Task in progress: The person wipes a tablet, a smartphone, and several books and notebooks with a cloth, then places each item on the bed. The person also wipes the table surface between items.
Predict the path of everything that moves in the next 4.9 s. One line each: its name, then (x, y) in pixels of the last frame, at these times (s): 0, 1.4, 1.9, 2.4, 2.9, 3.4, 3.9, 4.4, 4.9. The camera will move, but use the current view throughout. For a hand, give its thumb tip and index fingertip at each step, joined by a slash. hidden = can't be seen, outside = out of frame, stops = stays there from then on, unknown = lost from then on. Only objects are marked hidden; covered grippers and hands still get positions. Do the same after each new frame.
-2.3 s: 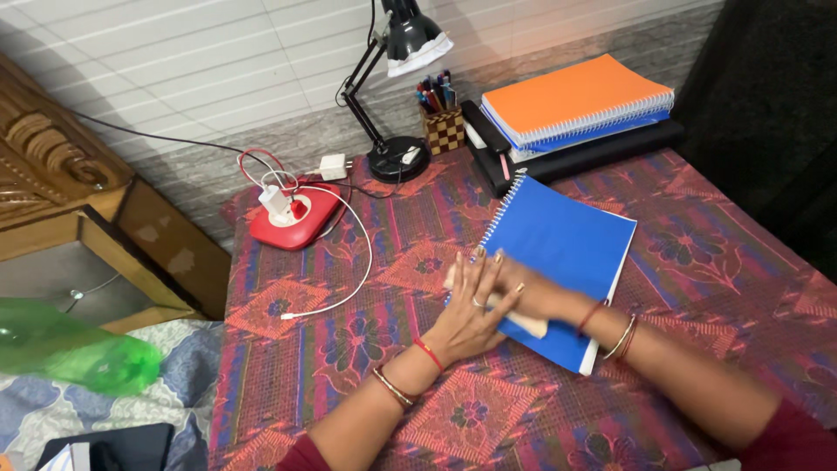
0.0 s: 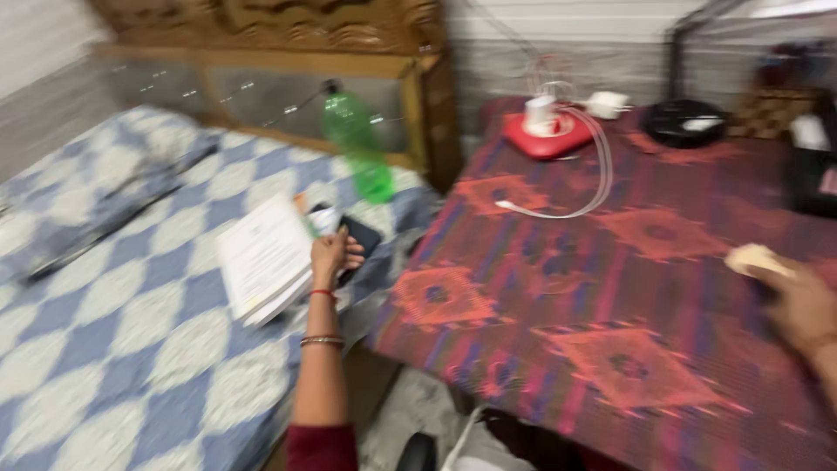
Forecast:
beige cloth: (756, 260) outside outside (714, 264) outside outside outside (831, 324) (825, 231)
left hand: (345, 224)/(356, 238) outside (771, 284)/(781, 289) (718, 302)/(735, 299) (712, 299)/(731, 299) (797, 255)/(802, 250) (830, 285)/outside (750, 326)/(764, 242) (732, 319)/(752, 233)
right hand: (775, 295)/(757, 270) outside outside (732, 302)/(728, 268) outside outside outside (822, 362)/outside (825, 254)/outside

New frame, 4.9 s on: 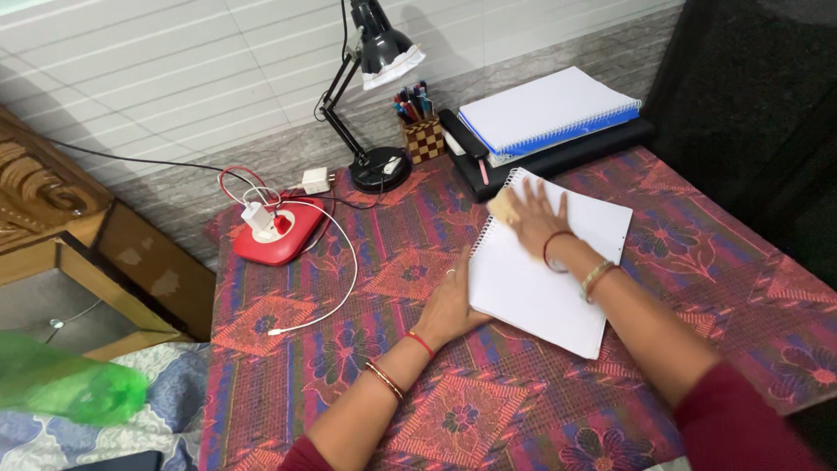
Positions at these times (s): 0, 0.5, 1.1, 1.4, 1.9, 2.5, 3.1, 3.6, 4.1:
beige cloth: (505, 207) (613, 200) (580, 232) (459, 241) (400, 292) (405, 309) (531, 256) (546, 264) (646, 174)
orange spiral notebook: (551, 259) (546, 265) (493, 261) (348, 289) outside outside stops
white spiral notebook with blue edge: (549, 111) (549, 111) (549, 111) (549, 111) (549, 111) (549, 111) (549, 111) (566, 98) (561, 154)
left hand: (498, 315)/(465, 246) (496, 307)/(511, 276) (413, 323)/(410, 293) (237, 423)/(205, 405) outside outside (493, 186)/(497, 186) (516, 119)/(516, 120) (510, 193)/(512, 185)
right hand: (514, 222)/(511, 189) (616, 210)/(604, 185) (588, 221)/(583, 206) (458, 227)/(446, 219) (392, 289)/(387, 289) (400, 288)/(392, 283) (535, 247)/(542, 234) (535, 242)/(536, 234) (658, 176)/(666, 168)

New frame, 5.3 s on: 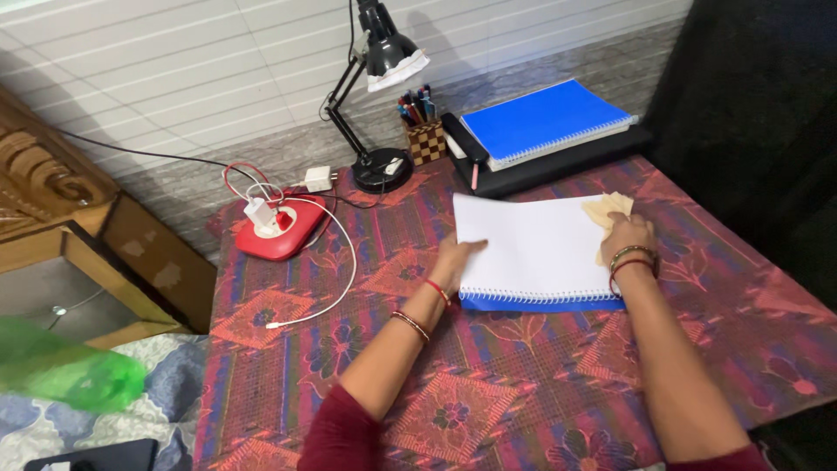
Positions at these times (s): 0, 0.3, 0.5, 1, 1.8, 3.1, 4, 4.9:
beige cloth: (608, 216) (651, 199) (639, 191) (481, 335) (583, 220) (464, 268) (545, 211) (577, 227)
white spiral notebook with blue edge: (536, 251) (606, 214) (554, 267) (525, 294) (510, 289) outside hidden hidden
blue spiral notebook: (545, 122) (545, 122) (545, 122) (545, 122) (545, 122) hidden (562, 105) (596, 264)
left hand: (487, 243)/(486, 234) (525, 266)/(540, 239) (488, 296)/(519, 281) (469, 328)/(486, 280) (455, 314)/(478, 292) outside (526, 154)/(519, 134) (529, 336)/(545, 308)
right hand: (617, 230)/(612, 215) (661, 204)/(661, 189) (648, 204)/(648, 191) (495, 327)/(479, 309) (596, 218)/(590, 204) (440, 296)/(426, 286) (553, 207)/(557, 192) (572, 258)/(567, 233)

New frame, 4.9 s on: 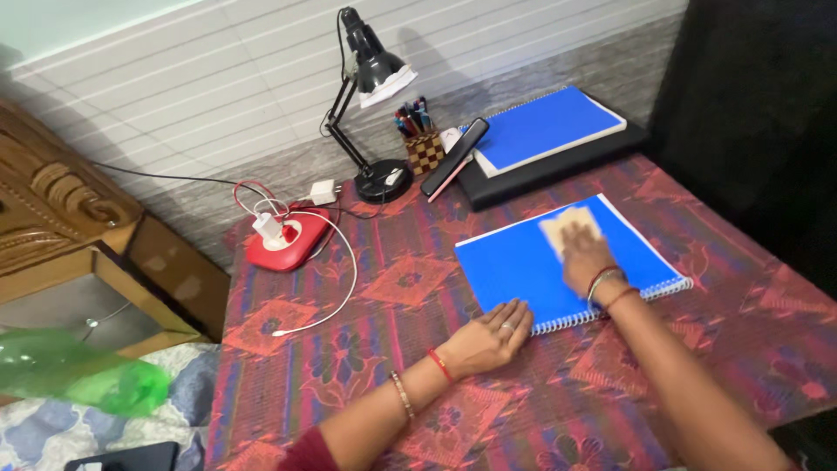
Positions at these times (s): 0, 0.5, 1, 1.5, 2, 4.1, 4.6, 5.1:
beige cloth: (570, 230) (523, 216) (683, 242) (719, 165) (482, 284) hidden (534, 209) (558, 194)
blue spiral notebook: (569, 266) (568, 266) (554, 274) (544, 245) (507, 280) outside stops
left hand: (516, 336)/(530, 310) (512, 335)/(528, 310) (488, 310)/(514, 288) (402, 237)/(405, 261) (414, 261)/(416, 271) outside (448, 211)/(445, 200) (492, 167)/(500, 149)
right hand: (566, 261)/(561, 236) (530, 238)/(506, 223) (687, 242)/(683, 223) (722, 190)/(727, 163) (506, 325)/(489, 285) unknown

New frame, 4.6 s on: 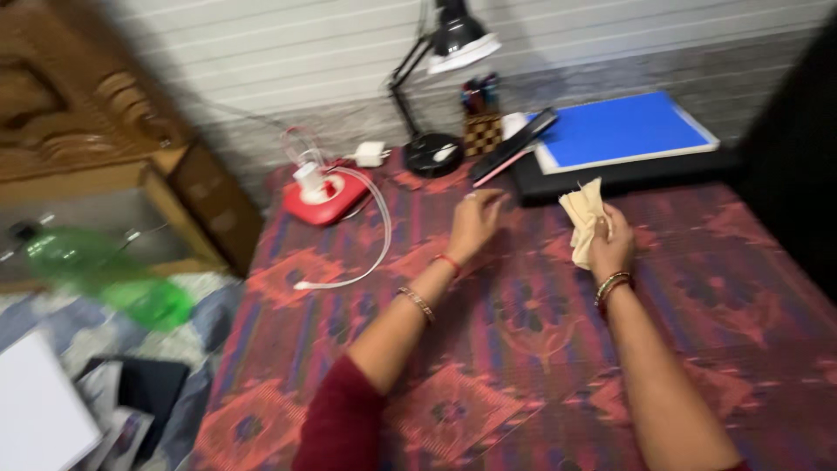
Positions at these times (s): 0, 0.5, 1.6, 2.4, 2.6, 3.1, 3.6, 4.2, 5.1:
beige cloth: (585, 220) (614, 209) (631, 290) (705, 290) (769, 295) (575, 283) (575, 230) (503, 250) (404, 278)
blue spiral notebook: (617, 131) (630, 123) (620, 317) (612, 313) (629, 267) (556, 303) (562, 304) (452, 280) outside
left hand: (495, 204)/(494, 192) (548, 167)/(560, 149) (545, 378)/(560, 359) (530, 350)/(558, 329) (523, 276)/(527, 262) (483, 257)/(486, 259) (478, 252)/(491, 260) (363, 275)/(369, 267) outside
right hand: (599, 220)/(599, 206) (625, 213)/(626, 205) (633, 324)/(627, 303) (714, 293)/(704, 267) (771, 295)/(775, 270) (579, 313)/(569, 288) (575, 249)/(577, 226) (545, 236)/(538, 220) (411, 276)/(404, 264)

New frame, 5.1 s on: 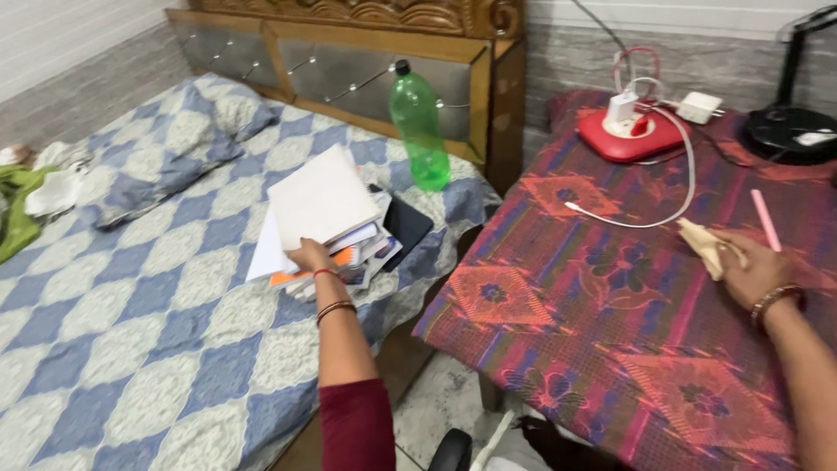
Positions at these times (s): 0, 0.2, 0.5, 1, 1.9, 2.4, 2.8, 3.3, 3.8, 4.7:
beige cloth: (706, 245) (700, 241) (725, 272) outside outside outside outside outside outside outside
left hand: (298, 231)/(284, 232) (323, 219)/(285, 240) (562, 178)/(550, 145) outside outside outside outside outside outside outside
right hand: (719, 247)/(715, 231) (720, 245)/(713, 228) (733, 272)/(721, 256) outside outside outside outside outside outside outside

